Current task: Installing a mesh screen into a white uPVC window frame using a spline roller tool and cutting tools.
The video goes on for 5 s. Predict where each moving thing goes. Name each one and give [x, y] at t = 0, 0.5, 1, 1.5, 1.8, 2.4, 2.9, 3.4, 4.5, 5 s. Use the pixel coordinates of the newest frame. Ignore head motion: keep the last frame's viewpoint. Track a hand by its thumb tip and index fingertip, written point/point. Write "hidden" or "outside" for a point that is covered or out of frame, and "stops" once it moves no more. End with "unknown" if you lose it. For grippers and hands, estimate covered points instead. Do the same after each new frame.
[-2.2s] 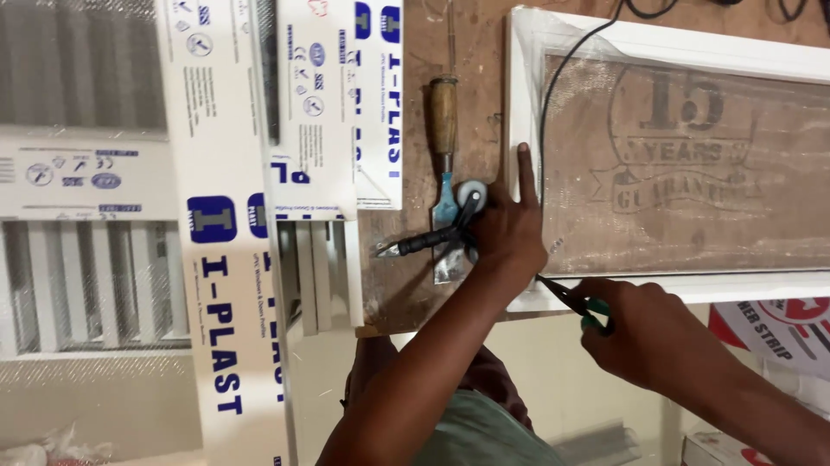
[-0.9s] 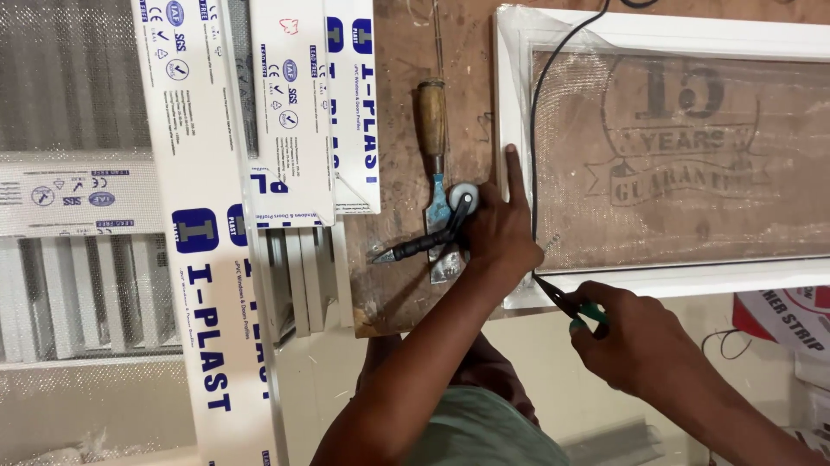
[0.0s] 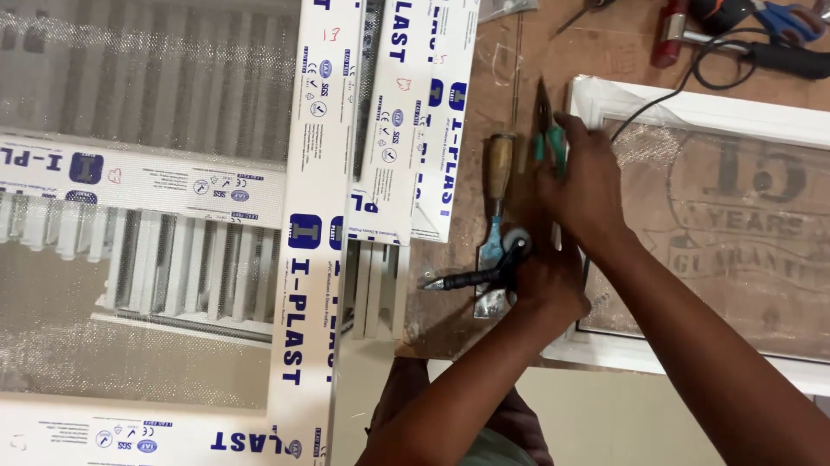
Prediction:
green-handled needle-nose pliers: [546, 129] [580, 112] stops
black two-wheeled spline roller: [489, 274] [489, 274] [489, 274] [489, 274] [489, 274] [474, 256] [787, 270] [790, 360] [672, 384] [655, 372]
black rubber spline cord: [632, 116] [632, 116] [632, 116] [632, 116] [632, 116] [632, 116] [632, 116] [686, 131] [675, 139] [667, 133]
left hand: [577, 305]/[556, 212] [578, 296]/[571, 238] [601, 310]/[572, 199] [602, 295]/[571, 198] [568, 294]/[553, 203] [571, 256]/[551, 213] [613, 263]/[601, 191] [650, 191]/[628, 168] [642, 190]/[630, 103] [647, 170]/[648, 81]
right hand: [544, 169]/[556, 126] [556, 176]/[552, 154] [759, 118]/[760, 98] [655, 86]/[649, 68] [563, 155]/[555, 146] [487, 269]/[463, 255] [825, 317]/outside [795, 362]/[789, 360] [659, 371]/[666, 364] [639, 361]/[645, 367]

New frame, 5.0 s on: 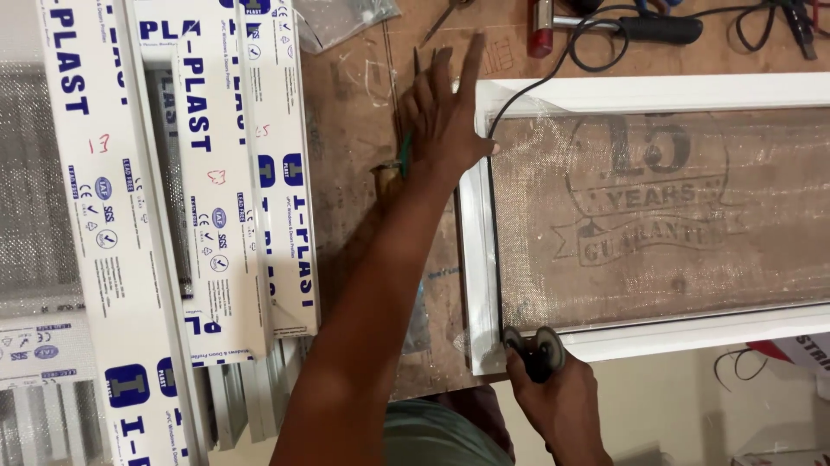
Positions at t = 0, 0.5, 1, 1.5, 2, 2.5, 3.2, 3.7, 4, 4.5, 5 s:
black two-wheeled spline roller: [534, 356] [530, 354] [531, 363] [529, 356] [527, 350] [535, 355] [574, 368] [529, 329] [525, 320] [524, 308] [517, 283]
black rubber spline cord: [503, 110] [509, 116] [504, 112] [495, 112] [488, 113] [485, 112] [483, 101] [480, 101] [475, 96] [475, 101] [471, 104]
left hand: [493, 151]/[467, 59] [482, 141]/[488, 127] [488, 132]/[482, 120] [484, 128]/[482, 120] [481, 124]/[479, 118] [480, 112]/[474, 109] [486, 113]/[470, 109] [483, 114]/[469, 110] [479, 116]/[471, 111] [480, 119]/[470, 115] [477, 123]/[470, 116]
right hand: [510, 353]/[522, 355] [508, 351]/[521, 356] [506, 354]/[518, 360] [499, 346]/[515, 351] [498, 337]/[518, 344] [506, 330]/[524, 339] [526, 346]/[542, 364] [499, 319]/[517, 335] [497, 314]/[514, 329] [494, 305]/[508, 317] [492, 282]/[512, 297]

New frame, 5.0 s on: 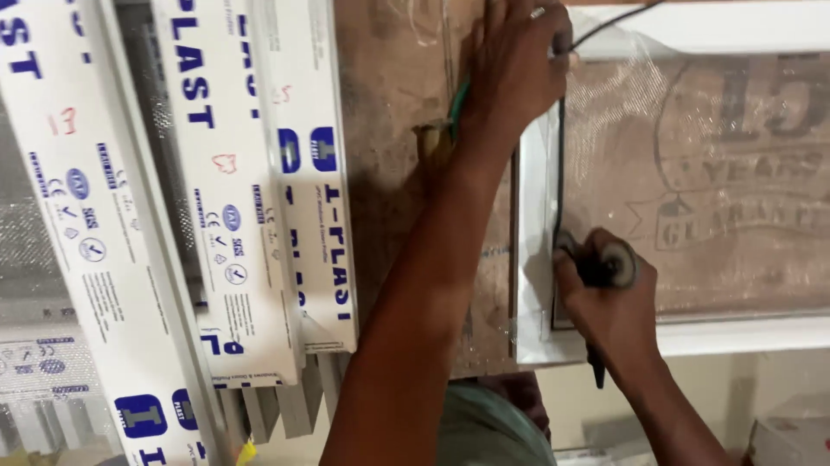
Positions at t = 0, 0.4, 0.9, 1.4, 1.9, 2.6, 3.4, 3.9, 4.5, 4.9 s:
black two-wheeled spline roller: [591, 272] [600, 303] [598, 278] [595, 243] [593, 191] [588, 154] [583, 194] [575, 169] [583, 178] [592, 125]
black rubber spline cord: [577, 41] [588, 43] [585, 50] [579, 50] [572, 46] [567, 40] [564, 42] [559, 42] [566, 42] [565, 35]
left hand: [567, 66]/[561, 56] [557, 61]/[556, 50] [564, 63]/[558, 50] [561, 65]/[555, 50] [563, 80]/[562, 41] [527, 102]/[545, 26] [528, 90]/[521, 64] [529, 86]/[518, 69] [528, 87]/[518, 66] [533, 80]/[522, 62]
right hand: [563, 270]/[586, 291] [563, 272]/[587, 284] [561, 248]/[591, 258] [557, 216]/[585, 226] [558, 183]/[586, 200] [551, 166]/[578, 178] [549, 186]/[581, 194] [547, 170]/[571, 178] [550, 146]/[574, 158] [552, 130]/[583, 133]

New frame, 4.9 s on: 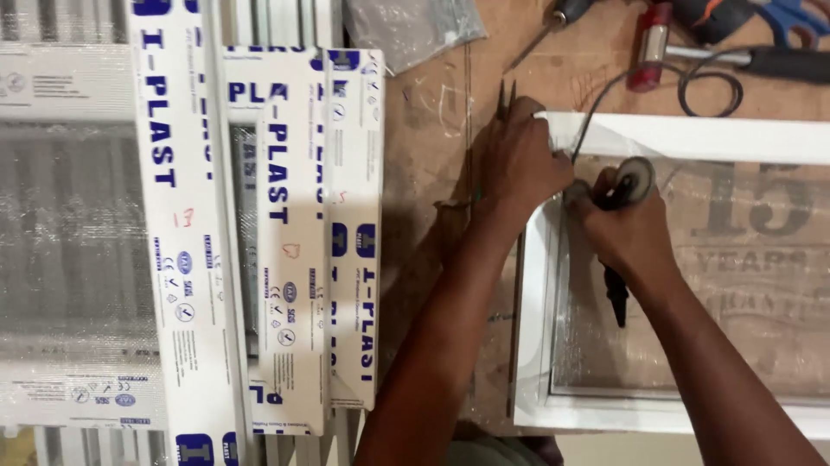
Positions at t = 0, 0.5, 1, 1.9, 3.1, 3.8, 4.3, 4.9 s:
black two-wheeled spline roller: [610, 201] [608, 183] [606, 181] [604, 222] [620, 135] [634, 189] [650, 231] [661, 227]
black rubber spline cord: [586, 123] [595, 137] [594, 137] [582, 141] [569, 156] [592, 187] [594, 215] [615, 217]
left hand: [557, 158]/[548, 142] [560, 155]/[541, 136] [556, 148]/[542, 133] [565, 145]/[535, 127] [563, 142]/[537, 126] [558, 143]/[534, 131] [555, 143]/[533, 132] [562, 141]/[534, 132]
right hand: [573, 203]/[601, 207] [572, 187]/[604, 192] [572, 184]/[602, 194] [566, 220]/[581, 233] [572, 140]/[633, 101] [584, 186]/[638, 142] [599, 223]/[664, 186] [616, 241]/[681, 215]

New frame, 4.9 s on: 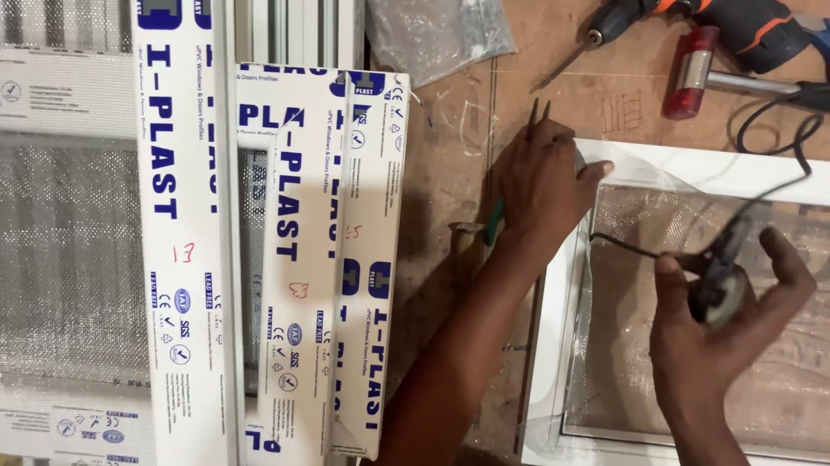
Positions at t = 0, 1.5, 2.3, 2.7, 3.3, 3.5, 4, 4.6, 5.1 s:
black two-wheeled spline roller: [715, 274] [625, 252] [632, 251] [628, 250] [625, 252] [627, 250] [619, 243] stops
black rubber spline cord: [661, 256] [638, 204] [632, 215] [630, 212] [633, 208] [634, 209] [619, 211] [621, 203] [612, 201]
left hand: [605, 167]/[574, 153] [598, 197]/[577, 185] [606, 220]/[574, 190] [594, 216]/[568, 197] [588, 227]/[566, 192] [587, 213]/[582, 170] [588, 232]/[568, 214] [575, 221]/[551, 216] [577, 227]/[543, 204]
right hand: [661, 284]/[739, 263] [592, 237]/[677, 208] [600, 247]/[664, 224] [599, 249]/[658, 230] [589, 243]/[651, 233] [592, 245]/[651, 238] [587, 251]/[646, 236] [592, 244]/[644, 234] [586, 241]/[646, 222]

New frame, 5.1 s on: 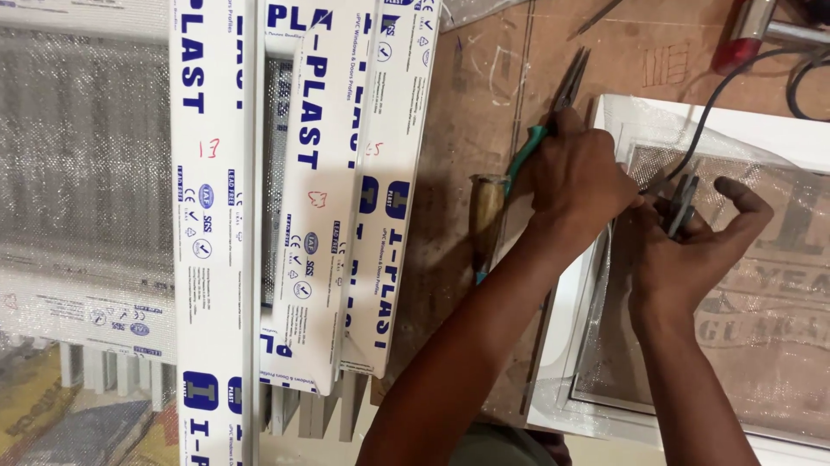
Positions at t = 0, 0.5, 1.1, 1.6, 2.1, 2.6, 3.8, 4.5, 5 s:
black two-wheeled spline roller: [678, 212] [667, 194] [665, 281] [654, 236] [659, 218] [663, 206] [660, 199] [679, 183] [668, 200]
black rubber spline cord: [680, 168] [670, 147] [672, 179] [681, 156] [681, 149] [679, 143] [680, 132] [674, 124] [675, 112]
left hand: [635, 192]/[601, 166] [627, 177]/[603, 161] [616, 174]/[642, 60] [624, 165]/[637, 81] [621, 161]/[642, 85] [621, 158]/[638, 79] [631, 138]/[631, 90] [626, 139]/[620, 76] [628, 141]/[618, 77]
right hand: [642, 210]/[714, 193] [645, 184]/[712, 162] [633, 259]/[640, 257] [619, 216]/[634, 247] [622, 197]/[638, 244] [624, 184]/[646, 218] [626, 171]/[645, 212] [638, 163]/[662, 200] [634, 167]/[659, 200]

